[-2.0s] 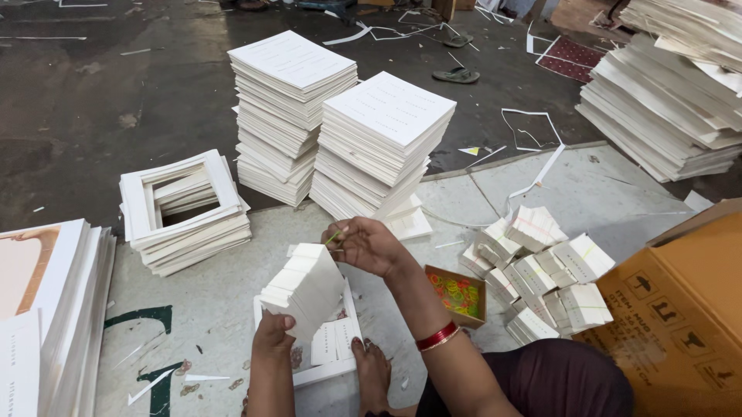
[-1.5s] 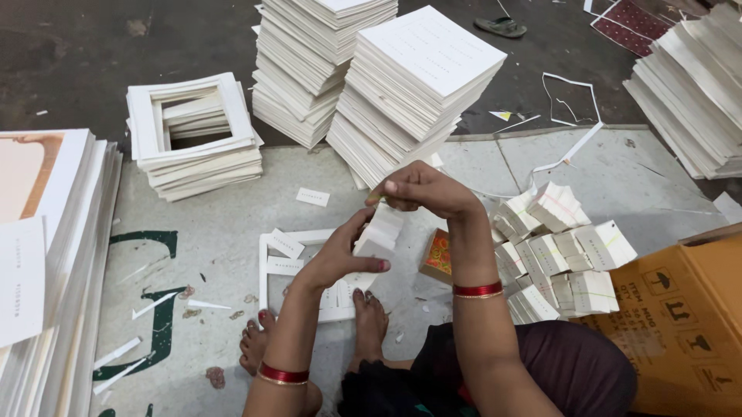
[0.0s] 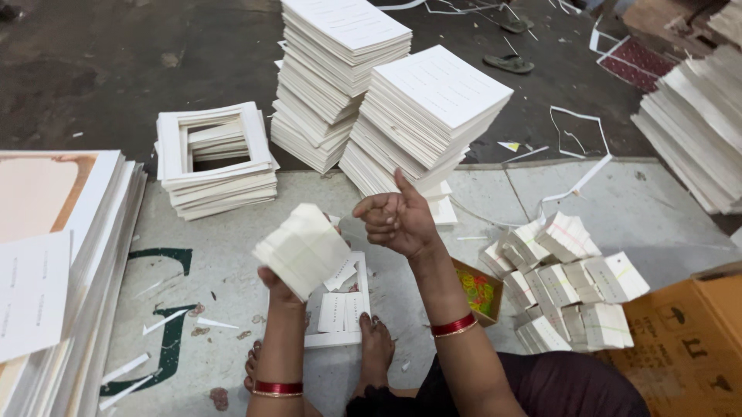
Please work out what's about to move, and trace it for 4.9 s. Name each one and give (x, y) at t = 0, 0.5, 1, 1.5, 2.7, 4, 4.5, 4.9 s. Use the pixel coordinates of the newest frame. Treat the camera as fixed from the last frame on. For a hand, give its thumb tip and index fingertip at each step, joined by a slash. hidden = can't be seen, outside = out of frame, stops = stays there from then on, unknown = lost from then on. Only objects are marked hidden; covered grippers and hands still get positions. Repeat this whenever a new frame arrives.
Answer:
thick bundle of white cards: (301, 250) (359, 259) (384, 254) (387, 252) (350, 231) (289, 231) (316, 226) (366, 226)
green rubber band: (301, 249) (349, 256) (371, 252) (383, 258) (349, 234) hidden hidden hidden
left hand: (261, 274)/(310, 214) (369, 302)/(352, 228) (400, 288)/(375, 220) (401, 277)/(373, 220) (373, 257)/(339, 202) (288, 221)/(275, 193) (323, 267)/(301, 192) (346, 226)/(354, 198)
right hand: (400, 170)/(361, 212) (394, 195)/(363, 224) (375, 216)/(382, 228) (379, 211)/(391, 204) (359, 206)/(373, 221) (308, 272)/(306, 249) (315, 268)/(332, 190) (350, 260)/(377, 200)

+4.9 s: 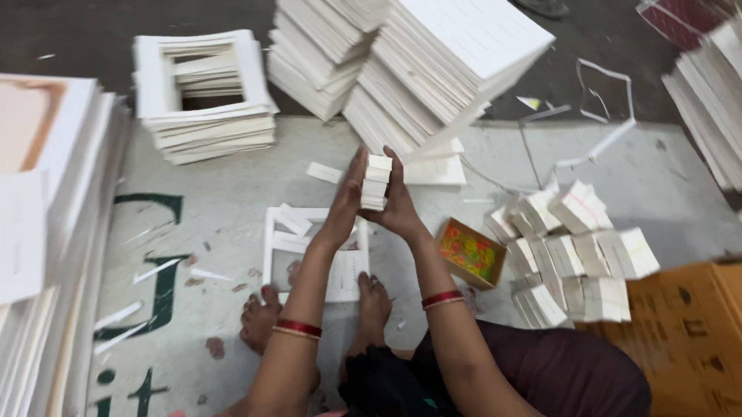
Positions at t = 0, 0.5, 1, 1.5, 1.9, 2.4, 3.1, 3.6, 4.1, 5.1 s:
thick bundle of white cards: (376, 182) (393, 221) (387, 220) (391, 221) (406, 202) (356, 180) (339, 167) (388, 180) (401, 199) (384, 198)
green rubber band: hidden hidden hidden hidden (409, 198) (369, 175) (337, 166) (388, 171) (403, 196) (402, 202)
left hand: (354, 181)/(363, 149) (378, 203)/(387, 201) (361, 206)/(378, 197) (376, 199)/(384, 195) (372, 197)/(363, 191) (332, 171)/(332, 155) (294, 172)/(306, 151) (338, 191)/(336, 161) (403, 217)/(370, 185) (403, 215)/(360, 158)
right hand: (356, 216)/(388, 153) (375, 248)/(395, 207) (385, 245)/(405, 203) (376, 232)/(397, 202) (441, 198)/(418, 178) (373, 179)/(386, 131) (354, 193)/(382, 130) (431, 197)/(430, 144) (449, 194)/(424, 154) (400, 228)/(406, 135)

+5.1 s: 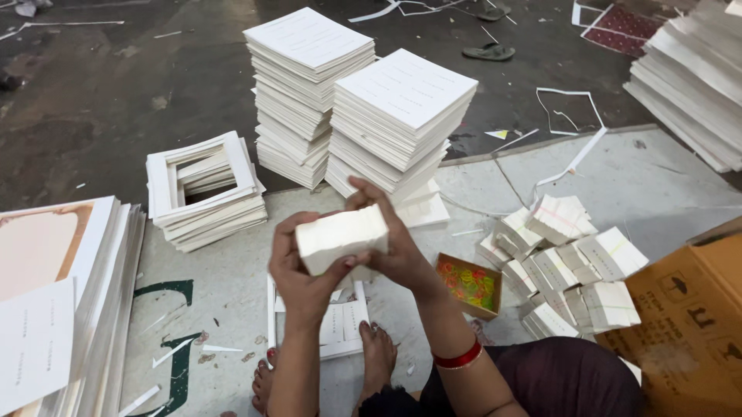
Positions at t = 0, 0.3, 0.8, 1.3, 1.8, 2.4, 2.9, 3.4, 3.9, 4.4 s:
thick bundle of white cards: (341, 240) (316, 250) (313, 257) (310, 258) (313, 248) (304, 235) (322, 209) (651, 239) (617, 402) (604, 346)
green rubber band: (357, 241) (359, 242) (325, 254) (325, 250) (330, 239) (324, 233) (470, 231) (629, 228) hidden hidden
left hand: (360, 251)/(316, 211) (333, 276)/(282, 208) (308, 254)/(307, 221) (309, 253)/(314, 221) (314, 247)/(315, 204) (307, 241)/(294, 206) (326, 236)/(308, 190) (354, 302)/(369, 302) (355, 310)/(372, 324) (380, 329)/(375, 323)
right hand: (354, 263)/(352, 184) (333, 284)/(336, 230) (337, 309)/(319, 197) (323, 301)/(312, 212) (336, 288)/(312, 193) (328, 272)/(322, 167) (339, 239)/(333, 199) (655, 252)/(672, 233) (616, 405)/(613, 406) (609, 380)/(633, 388)

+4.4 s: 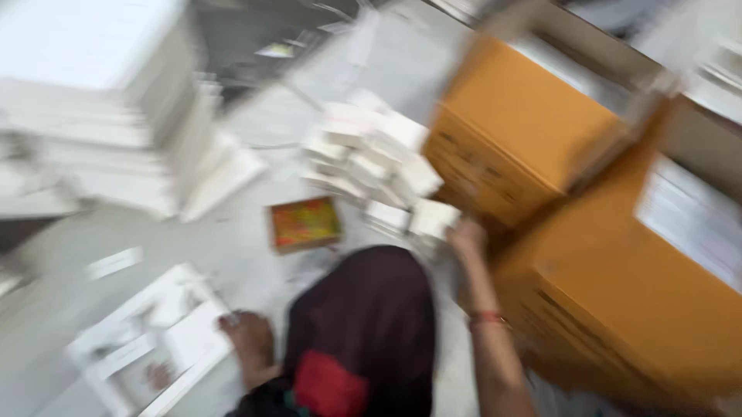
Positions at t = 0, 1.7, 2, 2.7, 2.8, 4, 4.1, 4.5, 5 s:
few loose white cards: (119, 339) (119, 339) (119, 339) (123, 327) (127, 307) (163, 285) (149, 287) (137, 305) (135, 308)
left hand: (233, 311)/(230, 306) outside/(27, 304) (126, 317)/(143, 324) (119, 316)/(76, 331) (123, 301)/(91, 306) (167, 288)/(149, 284) (151, 288)/(136, 286) (91, 316)/(101, 299) (141, 311)/(116, 297)
right hand: (444, 225)/(461, 220) (128, 290)/(127, 276) (117, 323)/(132, 278) (160, 273)/(157, 271) (160, 273)/(158, 267) (173, 259)/(174, 255) (158, 275)/(160, 267) (153, 289)/(157, 283) (154, 303)/(142, 289)

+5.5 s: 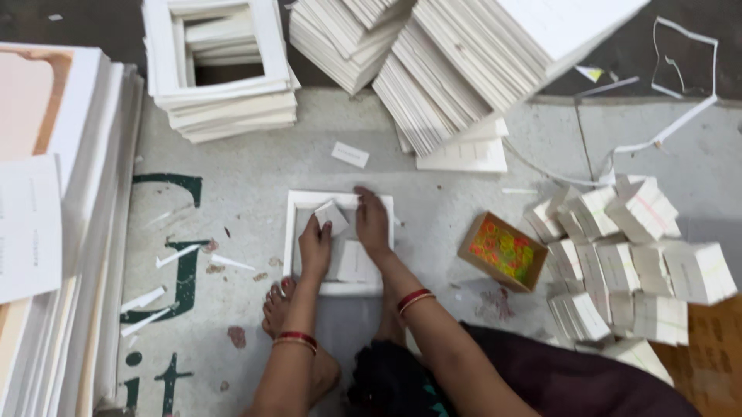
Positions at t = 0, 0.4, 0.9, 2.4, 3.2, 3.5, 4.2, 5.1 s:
small stack of white cards: (358, 262) (358, 262) (358, 262) (358, 262) (366, 262) (366, 257) (376, 264) (379, 257)
few loose white cards: (332, 218) (307, 204) (304, 208) (430, 229) stops
single white printed card: (350, 154) (346, 148) (333, 174) hidden hidden hidden hidden hidden
left hand: (329, 218)/(326, 218) (306, 199)/(302, 185) (298, 193)/(299, 182) (365, 266)/(338, 258) (366, 257)/(346, 250) (360, 249)/(348, 241) (377, 249)/(356, 244) (386, 255)/(371, 250)
right hand: (360, 203)/(355, 184) (350, 162)/(361, 140) (335, 175)/(336, 166) (429, 224)/(449, 212) (371, 230)/(368, 218) (368, 234)/(361, 223) (437, 222)/(442, 212) (431, 214)/(442, 204)

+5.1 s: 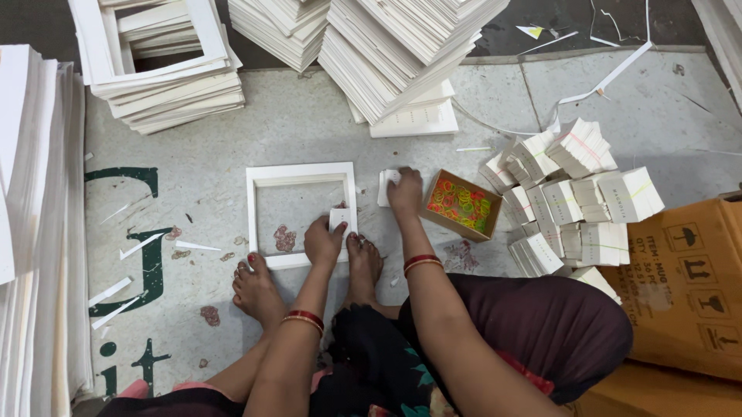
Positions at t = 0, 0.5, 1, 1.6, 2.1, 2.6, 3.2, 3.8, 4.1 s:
small stack of white cards: (341, 220) (310, 204) (394, 186) (385, 188) (380, 167) (383, 177) (380, 184) (381, 186) (367, 180)
few loose white cards: (387, 189) (387, 189) (394, 189) (386, 193) (381, 169) (383, 179) (380, 186) (382, 189) (367, 182)
left hand: (348, 219)/(334, 216) (314, 192)/(314, 194) (388, 165)/(379, 179) (395, 172)/(378, 172) (388, 174)/(377, 134) (392, 189)/(374, 141) (379, 202)/(377, 152) (374, 203)/(379, 161) (375, 187)/(358, 158)
right hand: (388, 176)/(397, 164) (328, 195)/(325, 201) (395, 178)/(404, 173) (380, 189)/(388, 187) (371, 181)/(378, 154) (369, 186)/(374, 157) (372, 198)/(381, 167) (370, 199)/(380, 174) (354, 195)/(353, 171)

